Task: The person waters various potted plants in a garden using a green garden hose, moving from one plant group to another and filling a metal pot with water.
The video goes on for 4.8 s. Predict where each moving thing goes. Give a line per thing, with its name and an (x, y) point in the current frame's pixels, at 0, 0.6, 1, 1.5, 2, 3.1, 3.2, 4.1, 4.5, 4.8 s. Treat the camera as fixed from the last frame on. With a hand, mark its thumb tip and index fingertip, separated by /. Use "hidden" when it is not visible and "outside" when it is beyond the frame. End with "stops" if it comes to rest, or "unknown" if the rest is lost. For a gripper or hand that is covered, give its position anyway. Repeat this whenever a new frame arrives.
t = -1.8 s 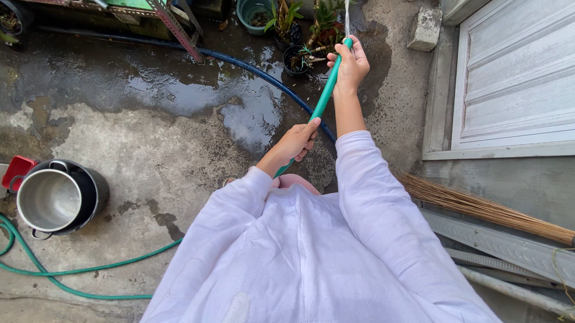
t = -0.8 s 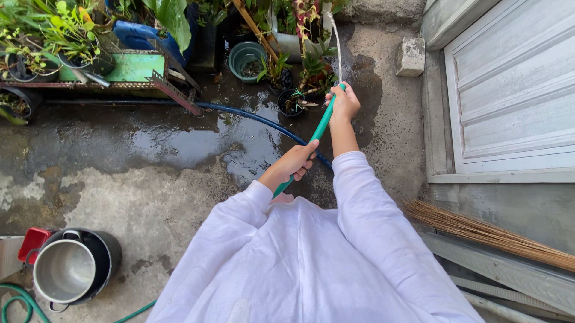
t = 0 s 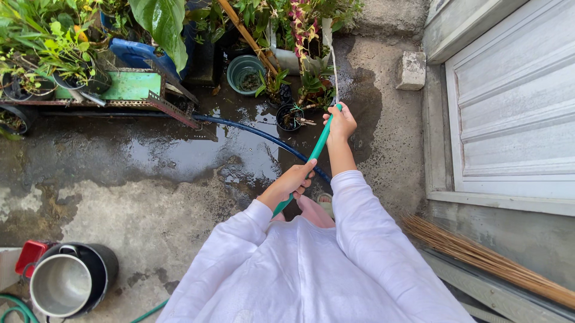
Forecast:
green garden hose: (320, 144) (336, 135) (338, 136) (341, 136) (338, 137) (333, 135) stops
left hand: (316, 158)/(308, 177) (338, 148)/(333, 169) (342, 151)/(338, 171) (343, 151)/(340, 172) (339, 153)/(335, 174) (333, 152)/(329, 172) stops
right hand: (330, 107)/(335, 102) (339, 96)/(342, 90) (339, 100)/(341, 94) (341, 100)/(344, 94) (341, 99)/(345, 94) (337, 91)/(341, 85) (335, 94)/(339, 89) (335, 92)/(338, 86) (333, 90)/(335, 84) (329, 89)/(331, 83)

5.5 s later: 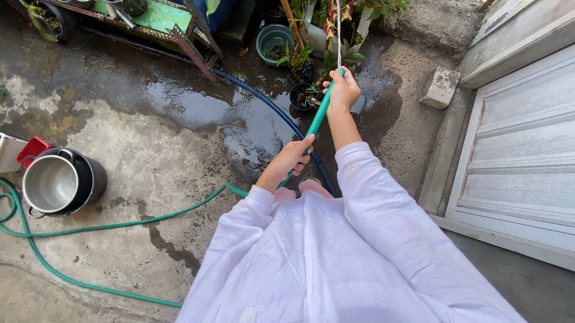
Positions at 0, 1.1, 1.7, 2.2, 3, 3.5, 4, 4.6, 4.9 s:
green garden hose: (318, 118) (311, 120) (316, 93) (367, 44) outside outside outside outside outside
left hand: (312, 134)/(306, 153) (300, 135)/(293, 154) (306, 109)/(302, 130) (364, 64)/(364, 87) outside/(442, 6) outside outside outside outside
right hand: (333, 70)/(336, 66) (329, 77)/(334, 74) (334, 38)/(341, 33) outside outside outside outside outside outside

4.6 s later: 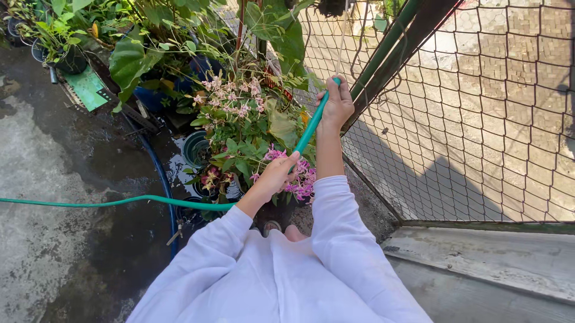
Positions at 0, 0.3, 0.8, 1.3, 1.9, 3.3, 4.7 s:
green garden hose: (306, 135) (299, 135) (281, 137) (285, 146) (303, 150) (279, 132) (273, 137)
left hand: (297, 153)/(292, 171) (288, 151)/(285, 170) (267, 154)/(264, 175) (272, 164)/(269, 183) (290, 167)/(286, 186) (268, 152)/(268, 172) (263, 157)/(262, 177)
right hand: (331, 79)/(334, 77) (323, 76)/(327, 73) (307, 79)/(312, 75) (312, 88)/(319, 85) (334, 96)/(339, 93) (298, 69)/(304, 63) (293, 74)/(298, 70)

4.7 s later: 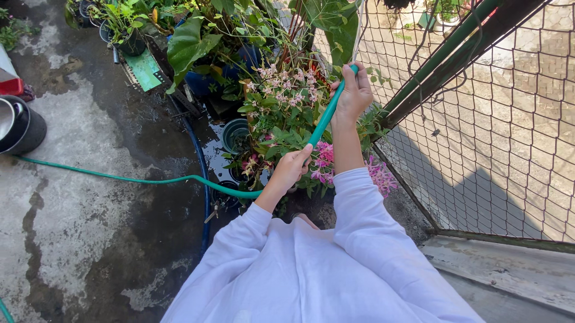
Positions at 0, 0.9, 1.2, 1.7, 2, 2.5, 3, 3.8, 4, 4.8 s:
green garden hose: (321, 127) (297, 127) (290, 126) (272, 131) (271, 129) (286, 128) (293, 127) (296, 120) (297, 123) (298, 124)
left hand: (309, 145)/(305, 166) (285, 147)/(283, 167) (277, 146)/(276, 167) (256, 148)/(256, 168) (254, 147)/(255, 166) (270, 145)/(267, 165) (279, 144)/(277, 165) (282, 139)/(279, 160) stops
right hand: (347, 66)/(351, 63) (322, 66)/(326, 63) (317, 66)/(321, 63) (305, 76)/(310, 73) (302, 73)/(307, 70) (317, 74)/(323, 71) (319, 71)/(324, 68) (322, 62)/(325, 60) (324, 67)/(329, 66) (327, 69)/(331, 67)

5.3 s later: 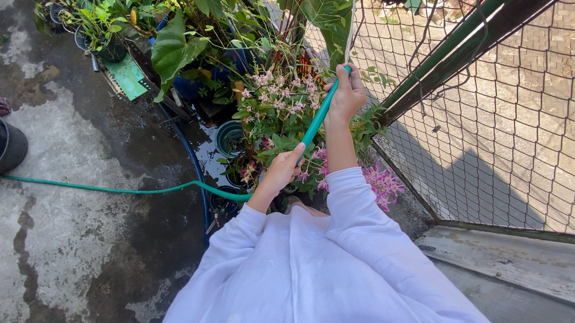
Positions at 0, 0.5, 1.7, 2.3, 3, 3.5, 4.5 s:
green garden hose: (314, 126) (306, 120) (305, 108) (304, 109) (305, 109) (308, 112) (303, 109)
left hand: (300, 145)/(298, 166) (292, 139)/(292, 162) (294, 129)/(294, 152) (294, 130)/(294, 153) (294, 129)/(295, 151) (298, 130)/(298, 153) (293, 130)/(294, 152)
right hand: (341, 66)/(344, 64) (332, 56)/(334, 54) (328, 39)/(331, 36) (323, 42)/(325, 40) (325, 44)/(328, 41) (330, 47)/(332, 45) (320, 40)/(322, 39)

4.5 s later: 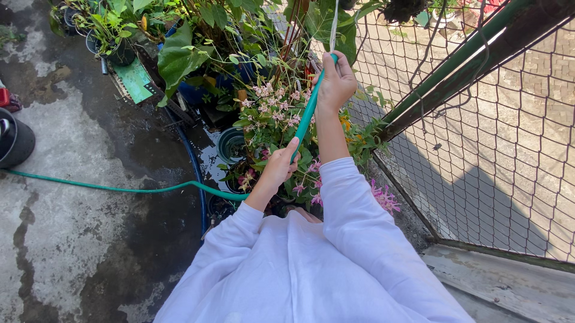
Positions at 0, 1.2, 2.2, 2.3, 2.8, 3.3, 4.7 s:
green garden hose: (305, 119) (313, 154) (320, 229) (318, 237) (302, 261) (310, 282) (197, 284)
left hand: (294, 139)/(293, 162) (302, 171)/(300, 193) (309, 256)/(309, 275) (307, 264)/(307, 283) (289, 291)/(290, 310) (302, 313)/outside (177, 318)/outside
right hand: (327, 54)/(329, 52) (337, 92)/(340, 90) (334, 177)/(336, 175) (333, 185)/(335, 182) (317, 204)/(320, 198) (317, 221)/(319, 216) (208, 218)/(214, 213)

